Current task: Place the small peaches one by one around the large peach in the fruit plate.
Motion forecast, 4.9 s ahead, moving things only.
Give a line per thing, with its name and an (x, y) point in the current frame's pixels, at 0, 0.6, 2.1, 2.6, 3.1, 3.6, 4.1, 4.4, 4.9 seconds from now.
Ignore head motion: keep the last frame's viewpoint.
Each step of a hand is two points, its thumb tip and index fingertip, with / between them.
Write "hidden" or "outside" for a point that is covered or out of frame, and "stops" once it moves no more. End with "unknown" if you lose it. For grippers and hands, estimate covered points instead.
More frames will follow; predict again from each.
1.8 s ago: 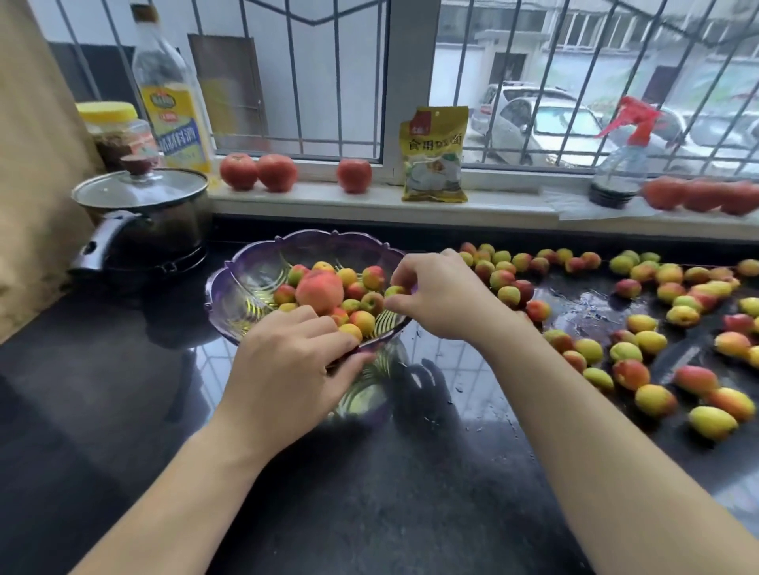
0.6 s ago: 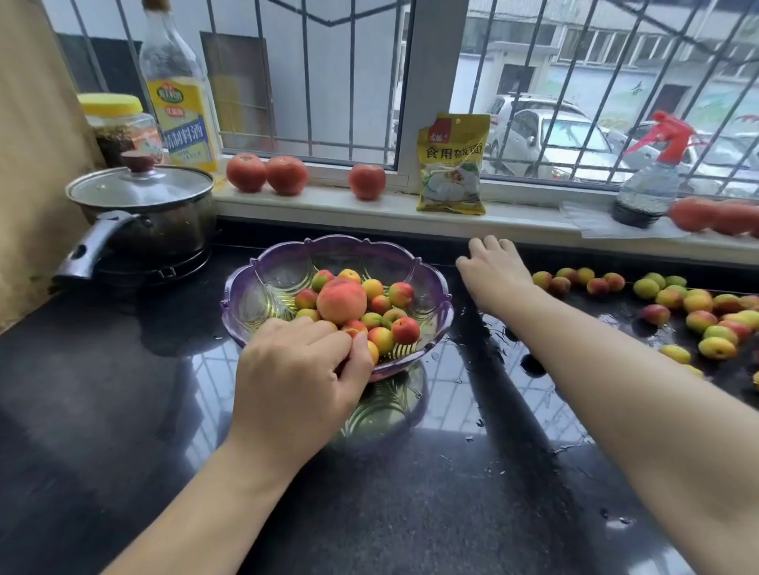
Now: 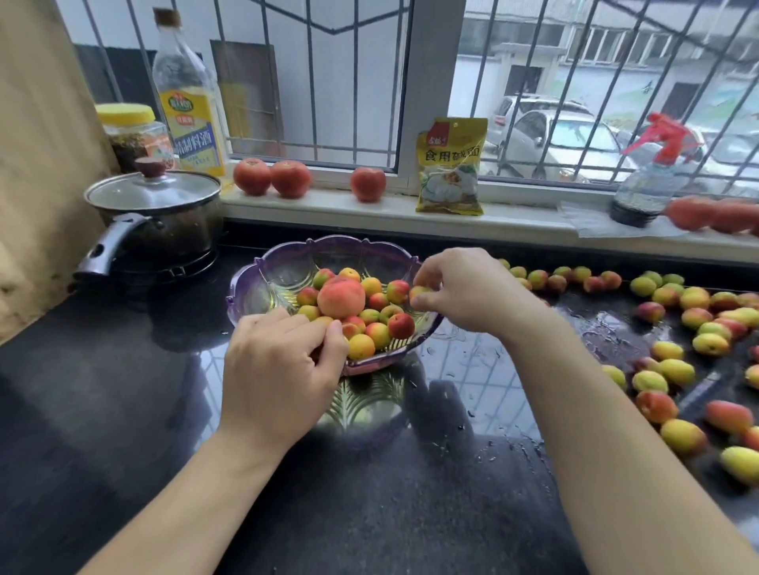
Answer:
purple scalloped fruit bowl: (336, 302) (335, 301) (341, 308) (368, 316) (383, 319) (383, 321) (384, 321) (379, 321) (377, 327)
small yellow peach: (419, 295) (459, 317) stops
small yellow-green peach: hidden hidden (536, 343) (526, 299) (445, 352) stops
small green and red peach: hidden hidden hidden hidden hidden (573, 365) (563, 334) (484, 307) (410, 338)
left hand: (331, 320)/(317, 366) (328, 315)/(317, 362) (370, 368)/(353, 381) (394, 385)/(382, 386) (393, 388)/(398, 380) (394, 388)/(396, 382) (336, 333)/(345, 338) (303, 322)/(317, 332) (321, 339)/(335, 341)
right hand: (411, 296)/(415, 286) (513, 261)/(504, 258) (552, 343)/(553, 327) (527, 308)/(538, 300) (529, 321)/(519, 302) (571, 367)/(581, 344) (547, 335)/(568, 319) (468, 317)/(477, 297) (412, 302)/(432, 297)

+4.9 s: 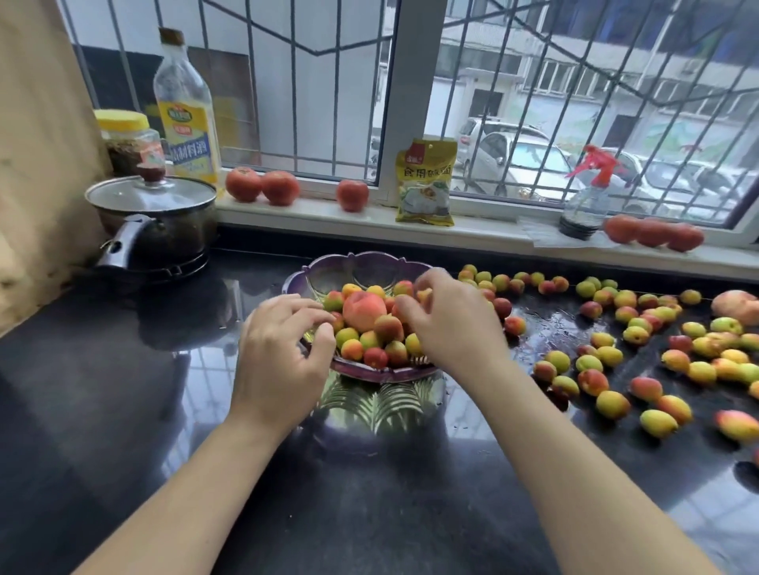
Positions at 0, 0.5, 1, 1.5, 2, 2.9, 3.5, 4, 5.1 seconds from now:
purple scalloped fruit bowl: (371, 315) (384, 316) (383, 316) (379, 316) (391, 321) (387, 320) (392, 322) stops
small yellow-green peach: (544, 371) (541, 345) (537, 320) (429, 304) stops
small green peach: (565, 388) (565, 388) (565, 388) (565, 388) (566, 361) (379, 329) (393, 344) stops
small red-orange peach: (612, 404) (612, 404) (612, 404) (612, 404) (612, 404) (612, 404) (605, 401) (599, 372) (444, 351)
left hand: (325, 325)/(335, 328) (357, 336)/(354, 362) (327, 326)/(339, 333) (337, 331)/(341, 342) (347, 336)/(354, 359) (335, 330)/(335, 361) (362, 338)/(350, 382) (355, 333)/(343, 381) (360, 339)/(345, 385)
right hand: (400, 295)/(415, 292) (539, 371)/(536, 348) (529, 317)/(535, 303) (445, 289)/(441, 294) (573, 376)/(561, 357) (360, 342)/(363, 323) (592, 412)/(592, 386) (580, 375)/(591, 365) (569, 384)/(578, 351)

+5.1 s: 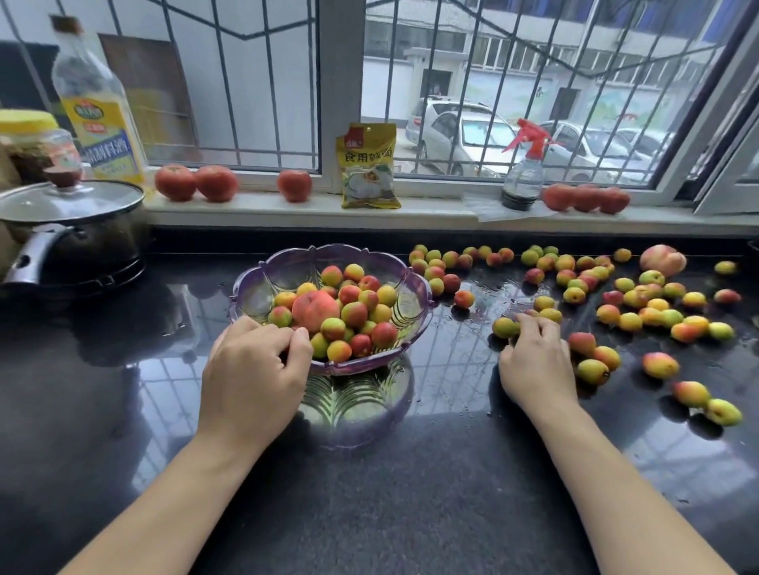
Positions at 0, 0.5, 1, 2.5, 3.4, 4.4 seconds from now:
purple scalloped fruit bowl: (332, 308) (332, 308) (326, 308) (340, 314) (350, 314) (370, 314)
small red peach: hidden (462, 303) (338, 288) hidden (351, 296) hidden
small yellow-green peach: (505, 327) (505, 327) (505, 327) (317, 269) (325, 296) hidden
small green blushed peach: (528, 328) (528, 328) (528, 328) (528, 328) hidden (303, 333)
left hand: (302, 329)/(288, 376) (290, 325)/(295, 340) (287, 326)/(296, 343) (260, 319)/(271, 340) (278, 323)/(287, 337) (272, 332)/(288, 330)
right hand: (514, 348)/(521, 316) (454, 311)/(466, 289) (337, 273)/(332, 252) (312, 273)/(310, 255) (514, 329)/(513, 312) (291, 335)/(286, 324)

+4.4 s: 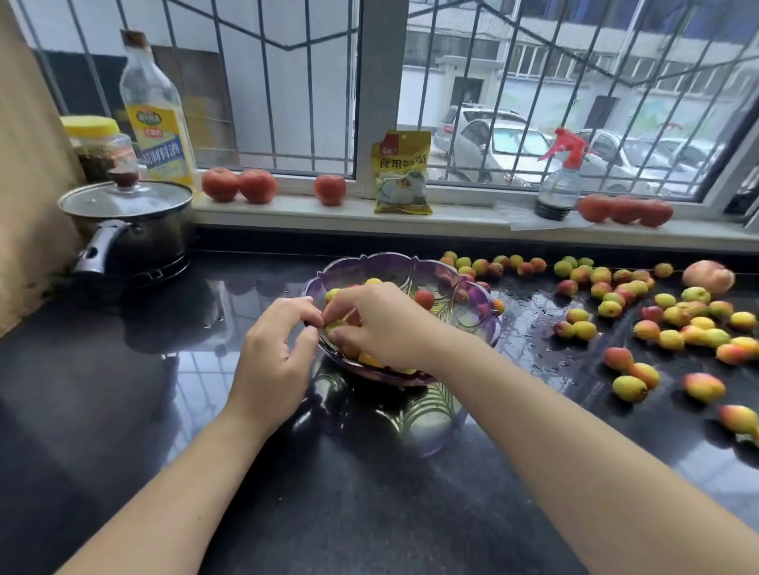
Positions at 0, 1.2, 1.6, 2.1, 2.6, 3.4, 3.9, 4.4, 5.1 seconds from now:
small orange-red peach: (496, 306) (507, 261) (387, 332) (378, 349) stops
small yellow pink-tipped peach: hidden hidden hidden hidden hidden hidden hidden (478, 280) (411, 326)
left hand: (308, 328)/(323, 327) (346, 328)/(346, 332) (329, 329)/(337, 332) (343, 334)/(348, 345) (342, 322)/(348, 337) (342, 326)/(346, 343) stops
right hand: (326, 333)/(321, 322) (497, 258)/(507, 251) (379, 329)/(379, 322) (492, 263)/(482, 261) (463, 304)/(474, 274) (398, 355)/(413, 345) (477, 283)/(475, 268) (462, 283)/(470, 274) (388, 336)/(381, 325)

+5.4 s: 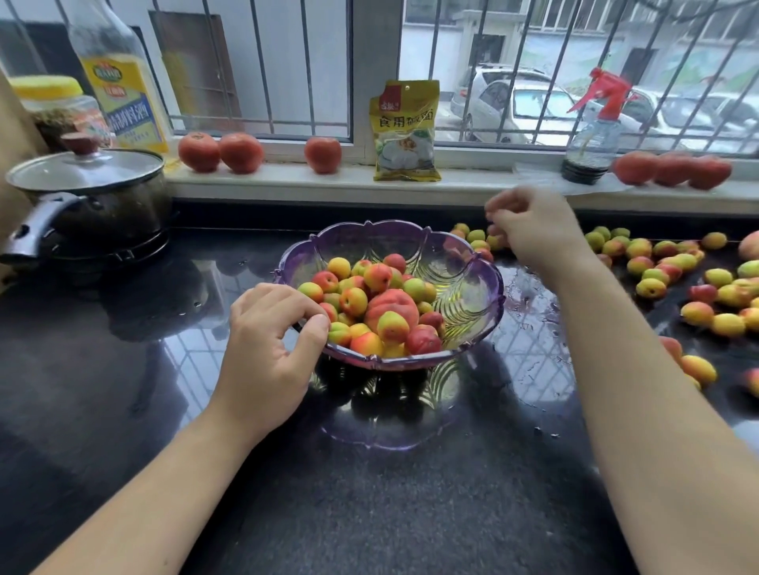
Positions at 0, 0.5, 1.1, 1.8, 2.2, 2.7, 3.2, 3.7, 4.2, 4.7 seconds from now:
purple scalloped fruit bowl: (390, 294) (391, 294) (390, 295) (338, 286) (314, 275) (314, 275) (326, 286) stops
small yellow and red peach: hidden (483, 256) (382, 243) (292, 303) stops
small red and green peach: hidden hidden hidden (458, 248) (457, 250) (456, 252) (364, 293) (367, 301) stops
small green-orange peach: hidden hidden hidden (479, 248) (479, 248) (479, 248) (479, 248) (479, 248) (481, 257) (435, 234)
left hand: (318, 310)/(327, 335) (319, 308)/(328, 335) (320, 309)/(326, 332) (257, 301)/(261, 339) (270, 300)/(271, 335) (269, 302)/(267, 338) (251, 311)/(270, 316) (268, 316)/(285, 314) (265, 317)/(275, 316) (267, 315)/(281, 315)
right hand: (495, 213)/(484, 209) (465, 284)/(469, 258) (378, 245)/(375, 232) (498, 251)/(485, 247) (445, 268)/(448, 234) (436, 250)/(442, 248) (347, 287)/(352, 279) (503, 235)/(490, 227) (474, 257)/(485, 232) (415, 221)/(428, 209)

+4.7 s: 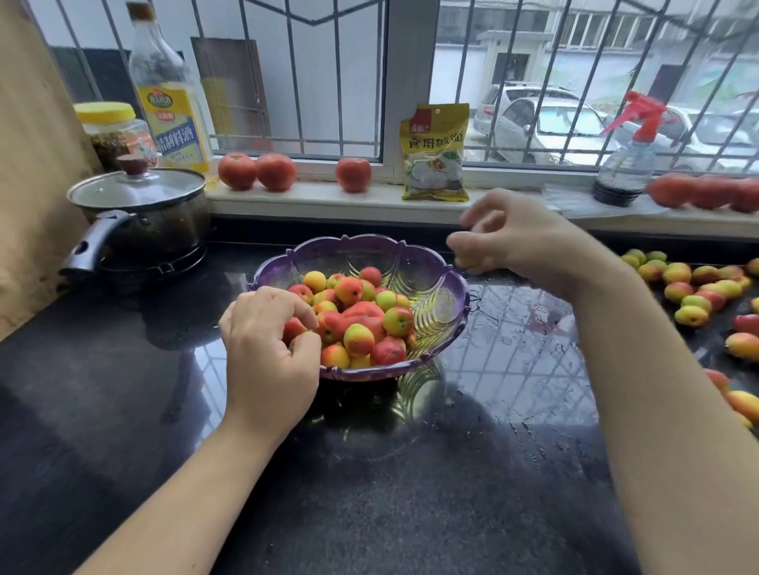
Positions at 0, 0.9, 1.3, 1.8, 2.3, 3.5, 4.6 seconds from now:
small green-orange peach: (467, 257) (416, 343) stops
small yellow-orange peach: (484, 258) (484, 258) (487, 267) (457, 243) (416, 317) stops
small golden yellow peach: (488, 249) (488, 249) (488, 249) hidden hidden (432, 233) (427, 328)
right hand: (448, 245)/(460, 233) (504, 283)/(492, 260) (491, 269)/(495, 249) (446, 253)/(430, 240) (448, 253)/(436, 251) (423, 239)/(423, 226) (495, 279)/(494, 241)

